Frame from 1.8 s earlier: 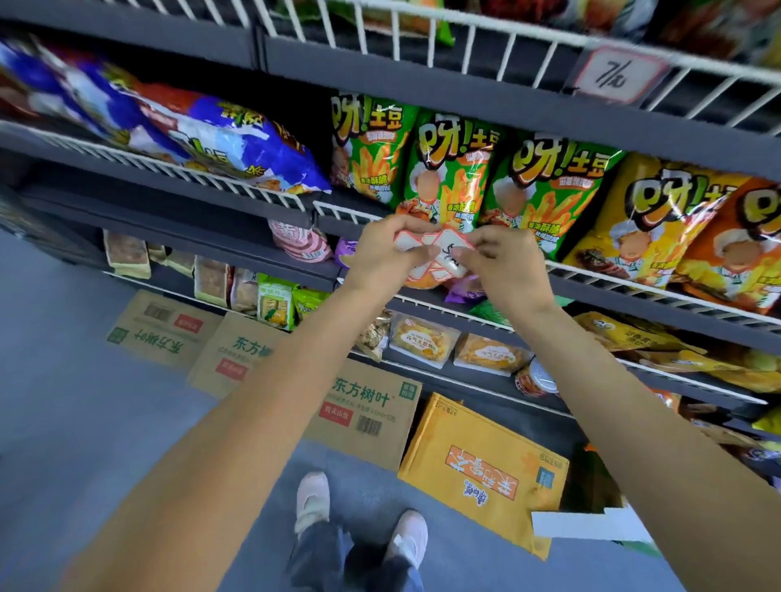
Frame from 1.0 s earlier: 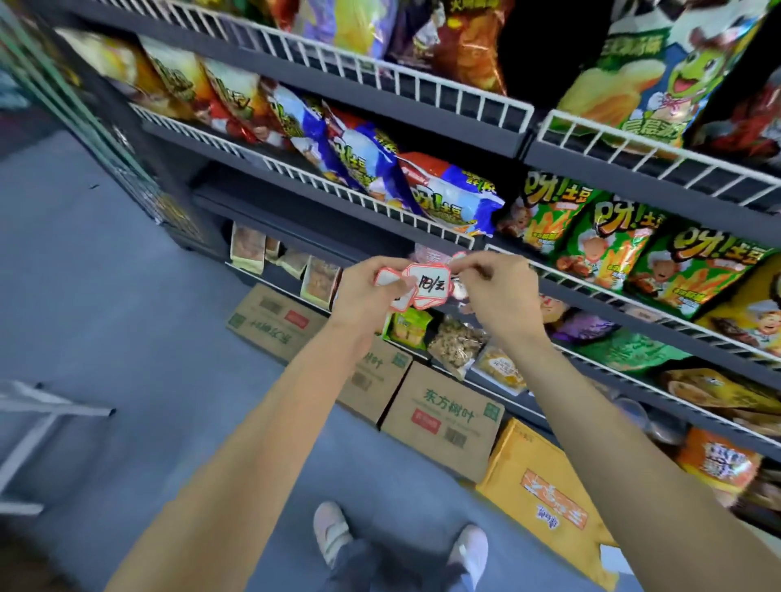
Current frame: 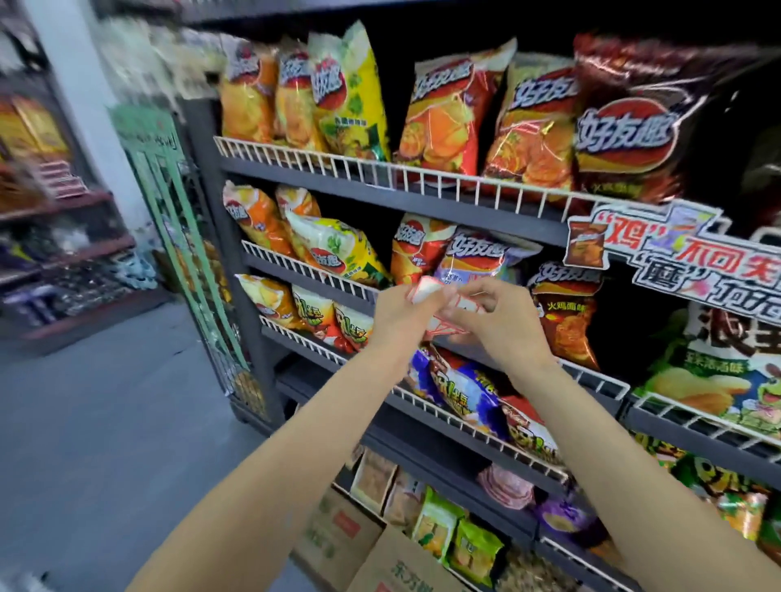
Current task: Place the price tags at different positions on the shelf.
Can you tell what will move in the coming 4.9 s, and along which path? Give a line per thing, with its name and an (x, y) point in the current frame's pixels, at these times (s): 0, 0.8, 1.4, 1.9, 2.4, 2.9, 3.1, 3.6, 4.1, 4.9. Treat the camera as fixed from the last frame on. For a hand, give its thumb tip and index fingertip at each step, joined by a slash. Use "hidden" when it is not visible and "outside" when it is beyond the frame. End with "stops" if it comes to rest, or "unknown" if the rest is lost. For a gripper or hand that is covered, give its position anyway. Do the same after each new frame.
bunch of red-edged price tags: (439, 305) (315, 175) (289, 173) (289, 182) (291, 186) (298, 184) (307, 188) (364, 187) (354, 204) (353, 206)
price tag marked 6: hidden (330, 168) (307, 163) (307, 171) (307, 176) (321, 169) (326, 174) (396, 152) (382, 157) (384, 179)
price tag marked 6: hidden hidden hidden hidden hidden (298, 179) (306, 181) (360, 178) (352, 195) (350, 196)
left hand: (452, 283)/(444, 302) (308, 164)/(313, 168) (278, 151)/(292, 163) (288, 185)/(294, 178) (290, 177)/(295, 187) (299, 188)/(303, 181) (308, 194)/(314, 186) (356, 187)/(368, 173) (346, 201)/(362, 170) (346, 203)/(363, 170)
right hand: (440, 310)/(449, 299) (319, 176)/(317, 172) (290, 166)/(304, 174) (297, 172)/(292, 185) (296, 177)/(293, 180) (312, 172)/(307, 172) (323, 178)/(310, 178) (396, 143)/(399, 135) (380, 138)/(385, 138) (387, 161)/(392, 161)

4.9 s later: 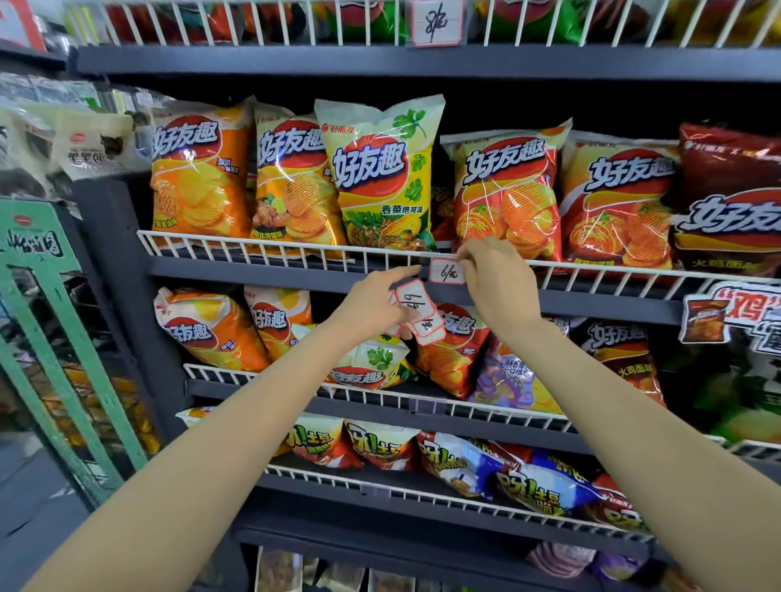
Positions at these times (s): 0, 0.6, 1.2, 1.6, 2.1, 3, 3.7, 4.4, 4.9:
bunch of red-edged price tags: (419, 311) (418, 302) (433, 342) (424, 414) (425, 438) (407, 447) stops
price tag marked 6: (412, 299) (412, 290) (422, 322) (439, 389) (440, 396) (432, 405) stops
left hand: (414, 311)/(420, 263) (415, 303)/(420, 260) (432, 342)/(427, 333) (423, 411)/(416, 398) (423, 435)/(404, 407) (408, 444)/(409, 409) (411, 438)/(409, 403) (411, 434)/(408, 399) (412, 439)/(404, 410)
right hand: (467, 253)/(463, 251) (467, 266)/(460, 258) (434, 325)/(438, 328) (452, 390)/(448, 390) (447, 387)/(443, 383) (446, 394)/(441, 389) (460, 433)/(448, 419) (464, 436)/(451, 420) (456, 447)/(440, 404)

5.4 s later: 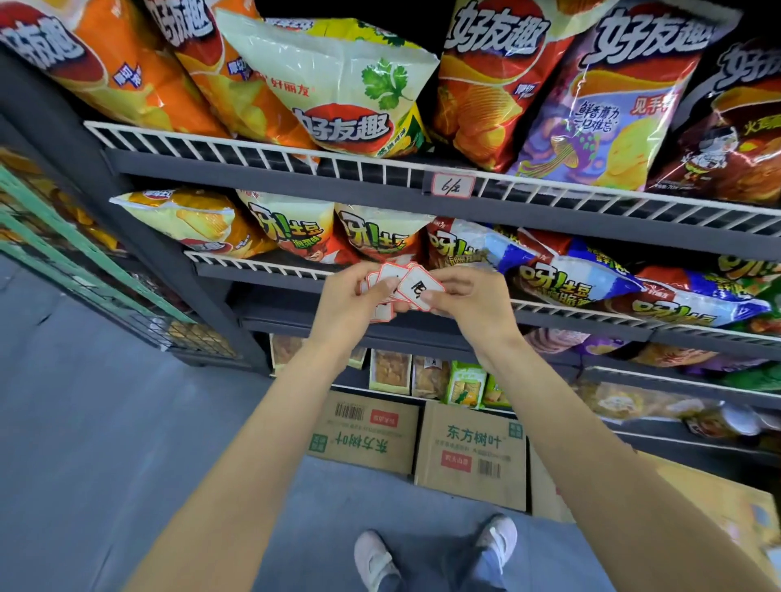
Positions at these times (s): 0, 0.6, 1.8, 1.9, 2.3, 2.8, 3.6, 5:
bunch of red-edged price tags: (400, 287) (377, 284) (368, 270) (369, 268) (375, 268) (383, 276) (395, 270) (390, 268)
price tag marked 6: hidden hidden hidden hidden hidden hidden (347, 284) (377, 275)
left hand: (393, 279)/(399, 274) (360, 279)/(367, 270) (355, 267)/(346, 250) (358, 265)/(350, 248) (357, 259)/(372, 247) (368, 269)/(382, 250) (333, 270)/(341, 258) (357, 259)/(363, 261)
right hand: (423, 295)/(420, 280) (426, 283)/(423, 262) (405, 277)/(405, 258) (406, 272)/(406, 254) (398, 267)/(395, 253) (401, 273)/(399, 267) (416, 269)/(410, 260) (422, 257)/(422, 253)

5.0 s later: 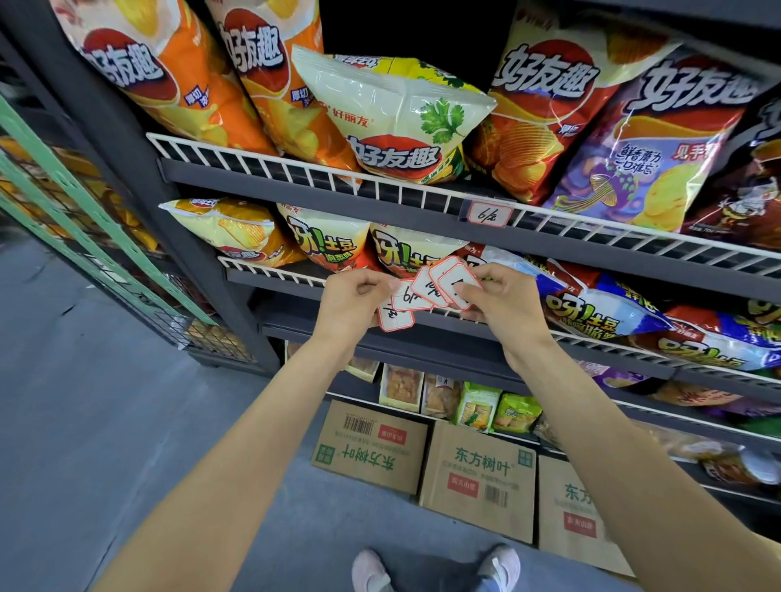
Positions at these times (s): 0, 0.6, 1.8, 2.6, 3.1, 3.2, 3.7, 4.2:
bunch of red-edged price tags: (425, 290) (423, 306) (418, 300) (425, 296) (427, 295) (425, 295) (422, 297) (404, 309)
price tag marked 5: hidden hidden (455, 299) (455, 281) (456, 282) (447, 288) (428, 288) hidden
left hand: (393, 280)/(400, 282) (414, 286)/(414, 281) (388, 272)/(398, 292) (399, 271)/(410, 283) (405, 271)/(415, 285) (409, 270)/(420, 284) (423, 283)/(422, 286) (399, 297)/(404, 295)
right hand: (456, 283)/(457, 278) (428, 302)/(462, 313) (442, 305)/(446, 300) (446, 282)/(454, 300) (445, 283)/(447, 283) (438, 290)/(437, 291) (423, 300)/(438, 305) (418, 306)/(423, 313)

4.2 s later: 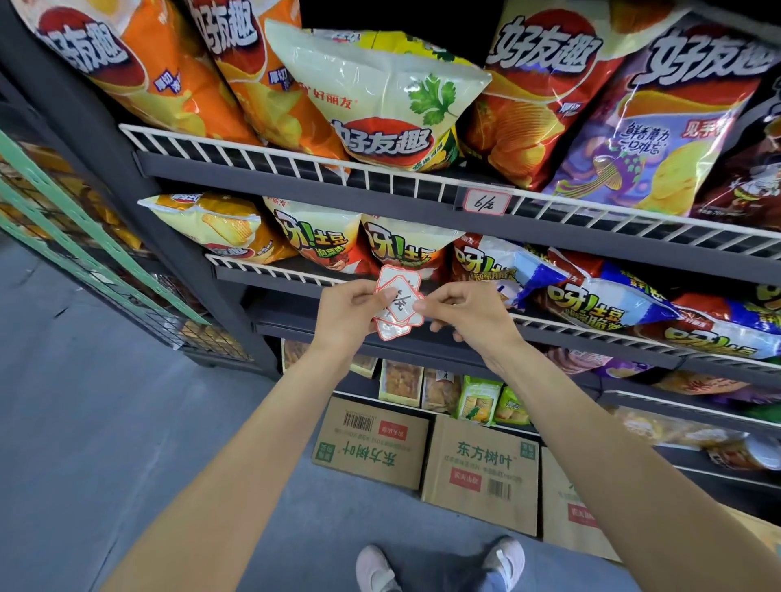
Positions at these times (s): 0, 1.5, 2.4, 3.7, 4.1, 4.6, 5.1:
bunch of red-edged price tags: (398, 304) (384, 335) (370, 341) (372, 340) (372, 340) (372, 327) (424, 314)
price tag marked 5: hidden (384, 338) (370, 344) (373, 343) (373, 343) (373, 331) (428, 319)
left hand: (393, 292)/(398, 290) (382, 327)/(378, 295) (371, 335)/(379, 296) (373, 334)/(380, 295) (373, 333)/(380, 293) (372, 319)/(374, 280) (426, 310)/(424, 303)
right hand: (413, 301)/(418, 308) (413, 287)/(413, 287) (409, 294)/(408, 295) (430, 325)/(414, 308) (417, 302)/(400, 294) (420, 320)/(401, 289) (434, 303)/(437, 292)

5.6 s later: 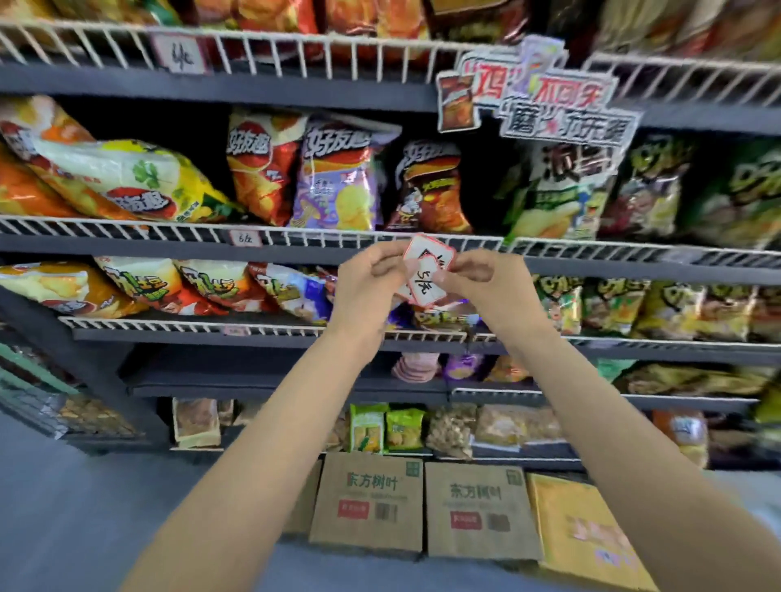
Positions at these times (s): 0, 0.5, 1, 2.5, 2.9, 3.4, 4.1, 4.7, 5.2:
bunch of red-edged price tags: (426, 271) outside outside outside outside outside outside outside outside
price tag marked 5: (425, 283) outside outside outside outside outside outside outside outside
left hand: (414, 264)/(418, 251) outside outside outside outside outside outside outside outside
right hand: (433, 275)/(437, 274) outside outside outside outside outside outside outside outside

